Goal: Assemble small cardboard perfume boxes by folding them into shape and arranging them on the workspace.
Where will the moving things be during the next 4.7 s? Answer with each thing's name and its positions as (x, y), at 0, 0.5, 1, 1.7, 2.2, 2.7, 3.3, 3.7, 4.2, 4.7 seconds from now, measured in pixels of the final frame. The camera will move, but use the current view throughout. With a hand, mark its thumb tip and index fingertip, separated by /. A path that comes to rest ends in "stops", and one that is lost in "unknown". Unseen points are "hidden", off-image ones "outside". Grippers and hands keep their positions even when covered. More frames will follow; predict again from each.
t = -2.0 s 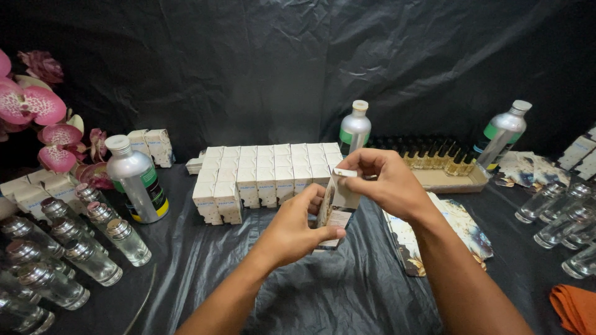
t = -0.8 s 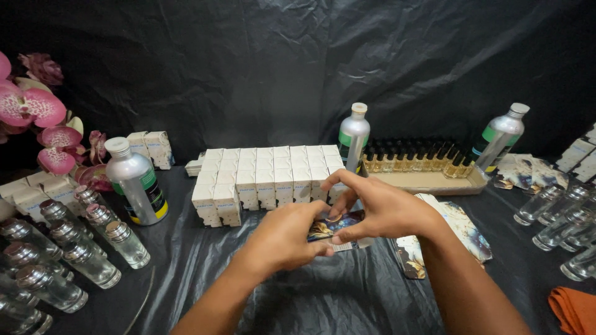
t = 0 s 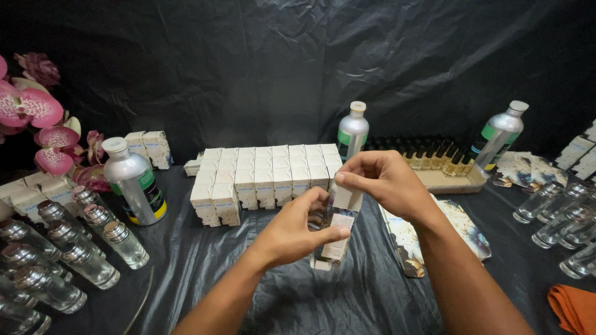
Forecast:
small printed cardboard perfume box: (337, 221) (337, 219) (337, 218) (337, 219) (336, 219) (338, 214) (329, 206) (330, 210) (326, 209) (325, 203)
left hand: (348, 232)/(335, 208) (347, 231)/(336, 205) (348, 230)/(338, 206) (347, 231)/(337, 208) (348, 231)/(337, 207) (347, 242)/(339, 200) (339, 220)/(330, 173) (339, 219)/(330, 181) (334, 215)/(314, 172) (334, 199)/(316, 176)
right hand: (332, 181)/(333, 178) (341, 182)/(333, 174) (335, 179)/(330, 176) (347, 179)/(333, 172) (348, 180)/(335, 175) (344, 171)/(338, 163) (344, 177)/(333, 172) (343, 160)/(336, 156) (339, 181)/(334, 172) (337, 213)/(335, 172)

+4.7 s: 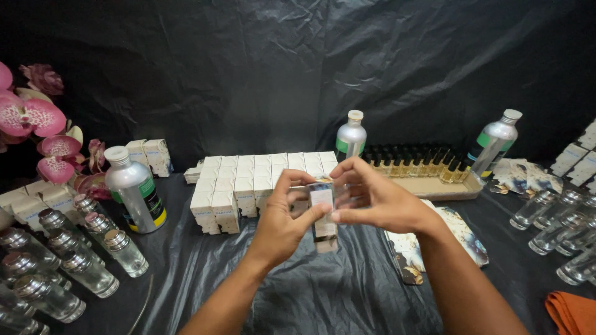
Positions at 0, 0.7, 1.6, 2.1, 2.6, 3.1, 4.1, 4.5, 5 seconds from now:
small printed cardboard perfume box: (323, 210) (352, 213) (422, 204) (416, 207) (362, 219) (308, 234) (300, 235) stops
small amber perfume bottle with black cap: (448, 173) (448, 173) (454, 169) (456, 170) (412, 142) (312, 211) hidden hidden hidden
left hand: (331, 206)/(314, 183) (346, 239)/(347, 208) (426, 215)/(416, 198) (419, 219)/(410, 200) (363, 231)/(358, 207) (310, 248)/(303, 225) (304, 245)/(293, 206) (306, 244)/(290, 209) (303, 239)/(303, 218)
right hand: (335, 220)/(332, 179) (346, 218)/(347, 166) (460, 164)/(456, 153) (459, 170)/(456, 164) (424, 132)/(425, 129) (322, 200)/(322, 194) (308, 218)/(302, 223) (313, 207)/(324, 208) (312, 229)/(308, 220)

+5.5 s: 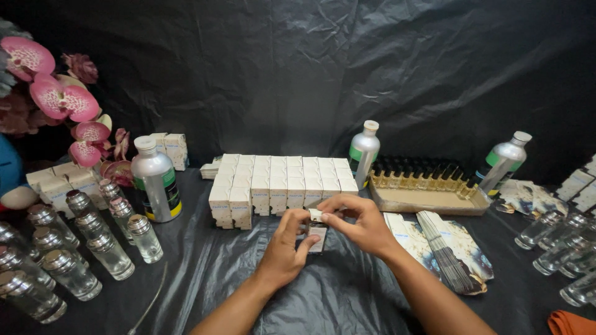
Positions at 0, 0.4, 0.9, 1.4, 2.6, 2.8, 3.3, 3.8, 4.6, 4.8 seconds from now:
small printed cardboard perfume box: (316, 234) (315, 232) (318, 225) (317, 227) (257, 214) stops
flat printed cardboard perfume box: (410, 242) (410, 242) (410, 242) (410, 242) (410, 242) (410, 242) (410, 242) (410, 242) (410, 242) (425, 256)
left hand: (317, 236)/(312, 219) (314, 234)/(314, 218) (323, 241)/(315, 210) (312, 234)/(311, 207) (242, 207)/(238, 195) (245, 208)/(238, 196) (248, 207)/(239, 196) (259, 209)/(254, 214) (414, 260)/(405, 253) (419, 261)/(412, 252)
right hand: (322, 215)/(324, 218) (321, 223)/(323, 224) (318, 227)/(327, 216) (321, 225)/(326, 218) (259, 210)/(263, 200) (258, 215)/(263, 198) (259, 215)/(264, 197) (277, 212)/(280, 199) (417, 249)/(410, 219) (419, 251)/(410, 221)

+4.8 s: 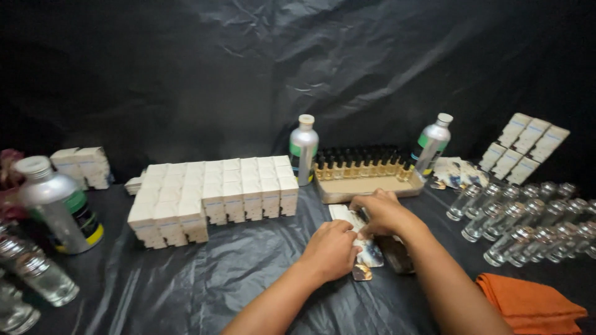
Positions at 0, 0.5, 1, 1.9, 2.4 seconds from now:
flat printed cardboard perfume box: (363, 244) (360, 241) (365, 222) (319, 205) (301, 195)
left hand: (361, 249)/(354, 240) (359, 252)/(358, 236) (377, 238)/(349, 205) (344, 224)/(330, 201) (292, 198)/(287, 199)
right hand: (363, 238)/(353, 209) (361, 239)/(356, 210) (369, 201)/(369, 197) (334, 208)/(334, 189) (295, 190)/(304, 177)

